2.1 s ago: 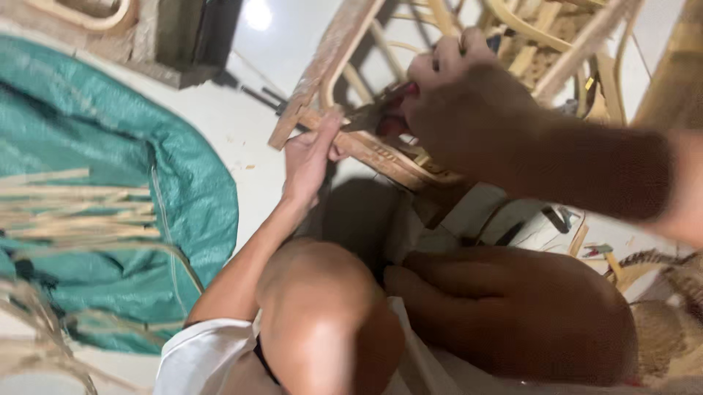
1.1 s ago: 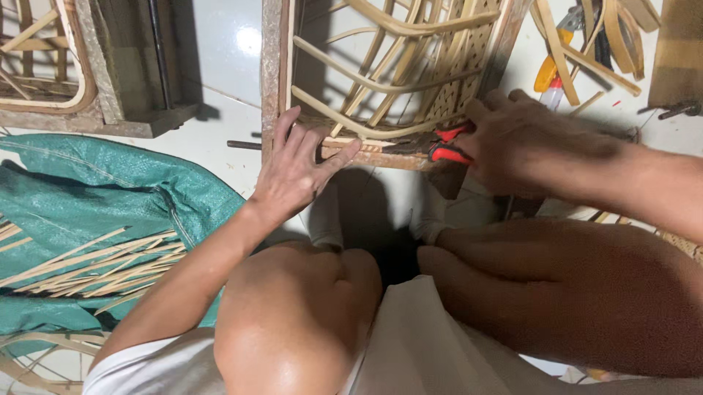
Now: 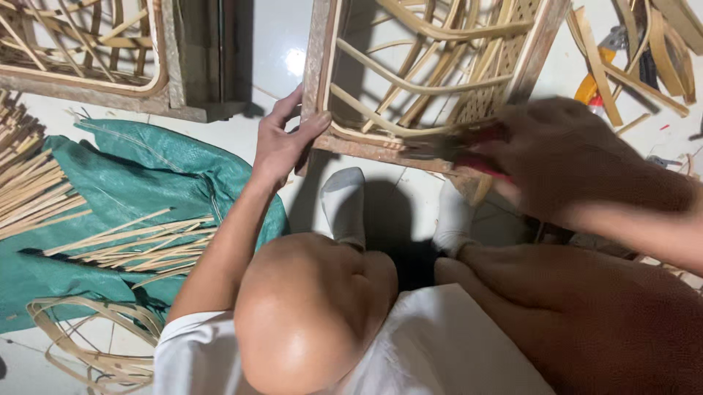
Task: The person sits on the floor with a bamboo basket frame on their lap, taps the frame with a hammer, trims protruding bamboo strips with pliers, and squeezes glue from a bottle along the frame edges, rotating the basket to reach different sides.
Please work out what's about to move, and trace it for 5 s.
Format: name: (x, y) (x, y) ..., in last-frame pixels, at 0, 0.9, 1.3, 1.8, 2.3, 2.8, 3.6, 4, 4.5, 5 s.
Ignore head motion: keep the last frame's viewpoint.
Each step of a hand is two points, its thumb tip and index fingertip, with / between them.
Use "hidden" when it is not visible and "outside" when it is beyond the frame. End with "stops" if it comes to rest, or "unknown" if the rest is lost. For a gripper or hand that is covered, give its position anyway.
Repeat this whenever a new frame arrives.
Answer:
bamboo basket in wooden frame: (434, 49) (451, 37) (432, 38) (384, 25) (428, 14) outside outside outside outside outside
red-handled pliers: (456, 148) (367, 120) (640, 151) (503, 177) stops
small glue bottle with red nozzle: (596, 108) (596, 108) (596, 108) (596, 108) (584, 151) outside outside outside outside outside
left hand: (322, 120)/(305, 86) (353, 120)/(319, 69) (280, 103)/(291, 94) (276, 107)/(270, 88) (256, 88)/(279, 75) outside outside outside outside outside
right hand: (491, 179)/(489, 145) (445, 130)/(444, 101) (599, 179)/(605, 188) (532, 161)/(541, 167) (566, 151)/(577, 143) (584, 14)/outside outside outside outside outside

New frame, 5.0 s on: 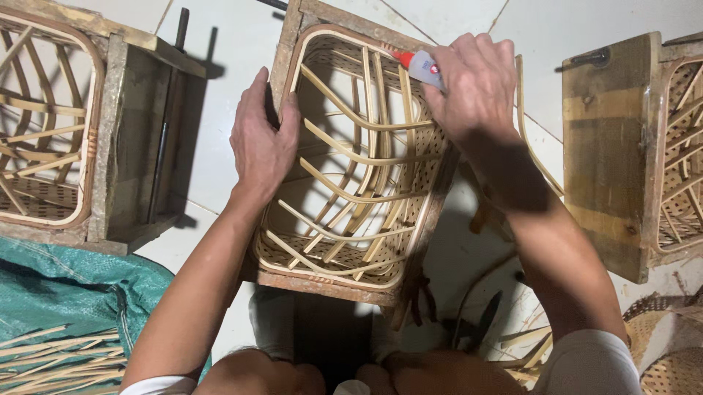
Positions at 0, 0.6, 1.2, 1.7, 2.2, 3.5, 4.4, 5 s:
small glue bottle with red nozzle: (424, 67) (454, 79) (479, 87) (462, 81) (495, 124) (452, 172) (451, 217) (448, 208)
left hand: (291, 98)/(258, 70) (288, 97)/(253, 67) (285, 100)/(249, 70) (284, 101)/(247, 72) (276, 103)/(241, 72) (267, 278)/(227, 224) (299, 285)/(243, 226) (300, 284)/(246, 227)
right hand: (435, 82)/(439, 59) (459, 89)/(468, 69) (479, 97)/(489, 83) (464, 96)/(473, 78) (488, 133)/(499, 120) (456, 171)/(440, 181) (453, 215)/(439, 214) (444, 202)/(436, 211)

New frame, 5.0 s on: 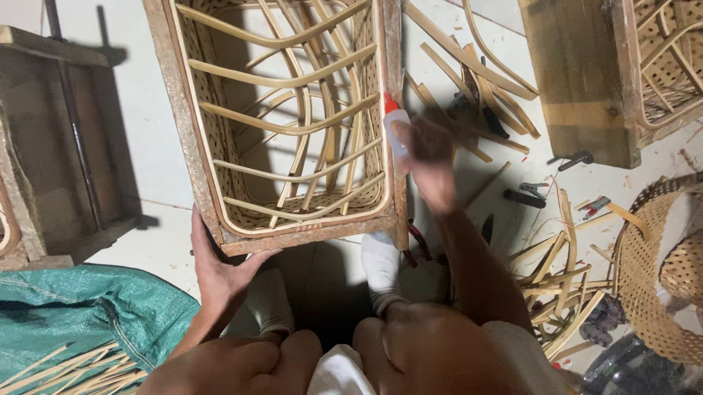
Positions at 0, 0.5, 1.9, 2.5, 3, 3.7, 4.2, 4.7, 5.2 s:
bamboo basket in wooden frame: (288, 99) (290, 104) (303, 135) (305, 134) (312, 127) (316, 118) (318, 116) (318, 108) (315, 96)
small glue bottle with red nozzle: (398, 128) (402, 180) (420, 215) (422, 215) (391, 218) (356, 218) (335, 221) (317, 192) (238, 138)
left hand: (274, 249)/(197, 204) (275, 248)/(198, 202) (252, 222)/(215, 178) (252, 224)/(215, 178) (252, 224)/(218, 179) (259, 222)/(223, 177) (257, 220)/(225, 176) (242, 210)/(228, 177) (239, 200)/(229, 174)
right hand: (400, 126)/(396, 139) (404, 178)/(397, 189) (424, 228)/(427, 204) (431, 229)/(429, 209) (399, 233)/(395, 208) (367, 235)/(362, 207) (344, 235)/(338, 212) (329, 203)/(321, 191) (243, 121)/(220, 114)

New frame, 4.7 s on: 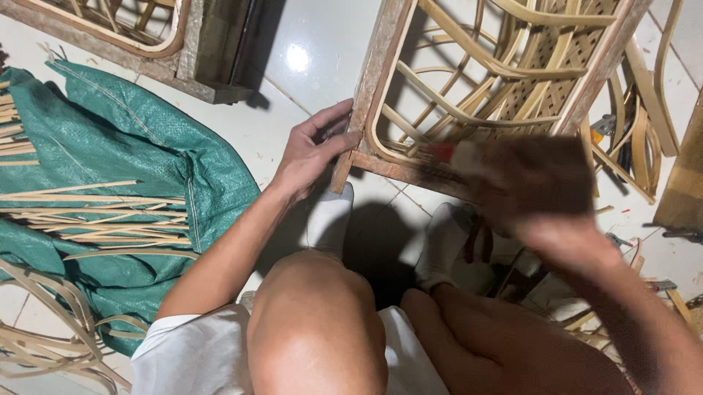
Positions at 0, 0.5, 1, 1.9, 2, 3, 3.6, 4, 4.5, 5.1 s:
bamboo basket in wooden frame: (494, 71) (497, 58) (505, 50) (492, 41) (495, 40) (483, 52) (477, 52) (475, 51) (464, 62) (448, 69)
small glue bottle with red nozzle: (464, 156) (419, 63) (425, 23) outside outside outside outside outside outside outside
left hand: (360, 140)/(354, 101) (360, 129)/(357, 99) (362, 132)/(357, 102) (358, 138)/(354, 104) (357, 139)/(354, 105) (348, 149)/(347, 112) (344, 149)/(342, 113) (343, 149)/(342, 114) (332, 151)/(330, 118) (321, 155)/(318, 124)
right hand: (467, 171)/(471, 156) (436, 47)/(420, 29) outside outside outside outside outside outside outside outside

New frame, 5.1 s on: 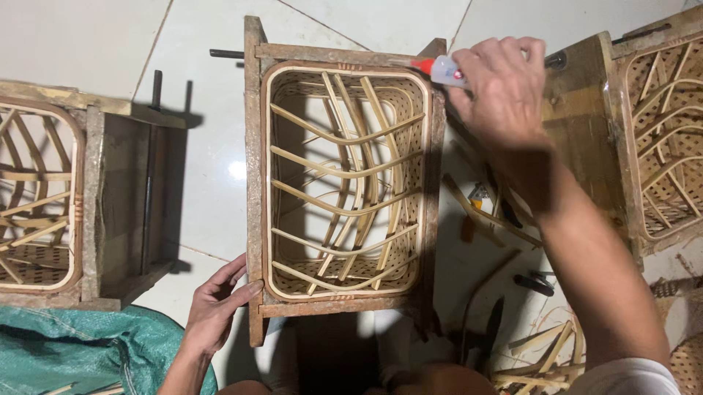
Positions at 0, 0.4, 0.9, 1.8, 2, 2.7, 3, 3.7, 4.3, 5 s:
bamboo basket in wooden frame: (344, 181) (343, 181) (334, 177) (329, 173) (331, 172) (330, 173) (330, 177) (331, 187) (338, 200) (337, 208)
small glue bottle with red nozzle: (445, 71) (441, 79) (446, 145) (435, 190) (431, 188) (428, 236) (425, 281) (421, 310) (439, 323) (440, 304)
left hand: (256, 289)/(249, 258) (253, 289)/(246, 258) (251, 286)/(244, 264) (259, 284)/(250, 264) (259, 282)/(251, 263) (256, 281)/(248, 260) (250, 280)/(241, 259) (254, 281)/(235, 255) (289, 308)/(242, 260) (293, 309)/(242, 260)
right hand: (451, 82)/(456, 63) (450, 93)/(455, 73) (442, 161)/(438, 152) (441, 187)/(430, 193) (440, 185)/(429, 193) (432, 239)/(422, 245) (428, 280)/(421, 286) (423, 311)/(415, 313) (434, 336)/(439, 321) (445, 317)/(445, 295)

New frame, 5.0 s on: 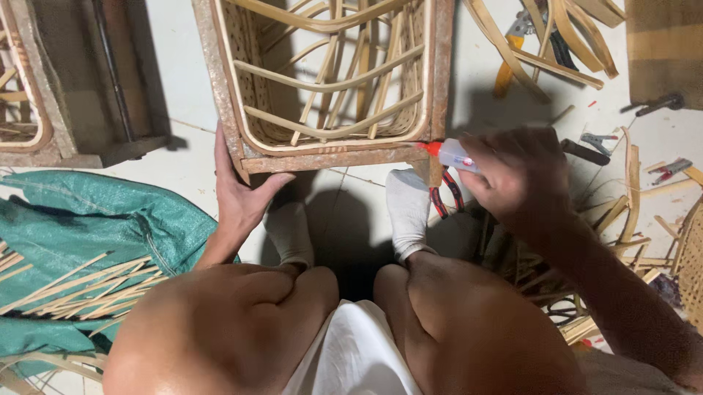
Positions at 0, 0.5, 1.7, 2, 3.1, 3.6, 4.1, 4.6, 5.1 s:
bamboo basket in wooden frame: (327, 49) (339, 47) (341, 20) (344, 17) (325, 14) (325, 20) (326, 35) (321, 41) (324, 50)
small glue bottle with red nozzle: (456, 155) (425, 158) (343, 148) (376, 103) (209, 2) outside outside outside outside
left hand: (289, 174)/(224, 120) (287, 162)/(240, 117) (278, 145)/(236, 108) (290, 165)/(229, 109) (218, 132)/(206, 114) (212, 134)/(200, 118) (208, 139)/(199, 123) (203, 148)/(197, 134) (203, 149)/(195, 136)
right hand: (462, 171)/(462, 141) (436, 179)/(433, 145) (362, 162)/(356, 144) (381, 122)/(372, 97) outside outside outside outside outside

